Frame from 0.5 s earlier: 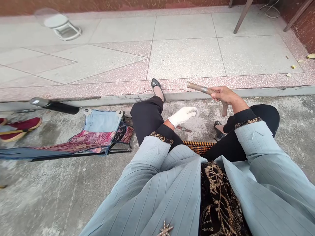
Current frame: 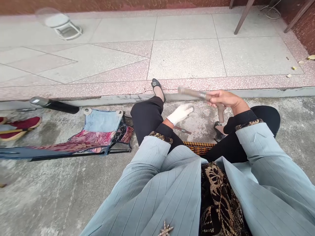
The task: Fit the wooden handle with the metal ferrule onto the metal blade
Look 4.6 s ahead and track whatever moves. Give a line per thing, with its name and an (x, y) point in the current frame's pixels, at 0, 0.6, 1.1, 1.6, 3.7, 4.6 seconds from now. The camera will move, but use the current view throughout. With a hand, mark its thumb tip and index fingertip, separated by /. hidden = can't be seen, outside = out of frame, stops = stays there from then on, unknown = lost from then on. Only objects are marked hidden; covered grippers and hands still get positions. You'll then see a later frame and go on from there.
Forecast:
wooden handle with metal ferrule: (205, 96) (205, 120) (209, 96) (205, 100) (207, 91) (212, 87)
right hand: (209, 103)/(200, 99) (211, 121)/(206, 119) (210, 100)/(207, 95) (209, 107)/(200, 103) (208, 99)/(203, 95) (211, 93)/(208, 88)

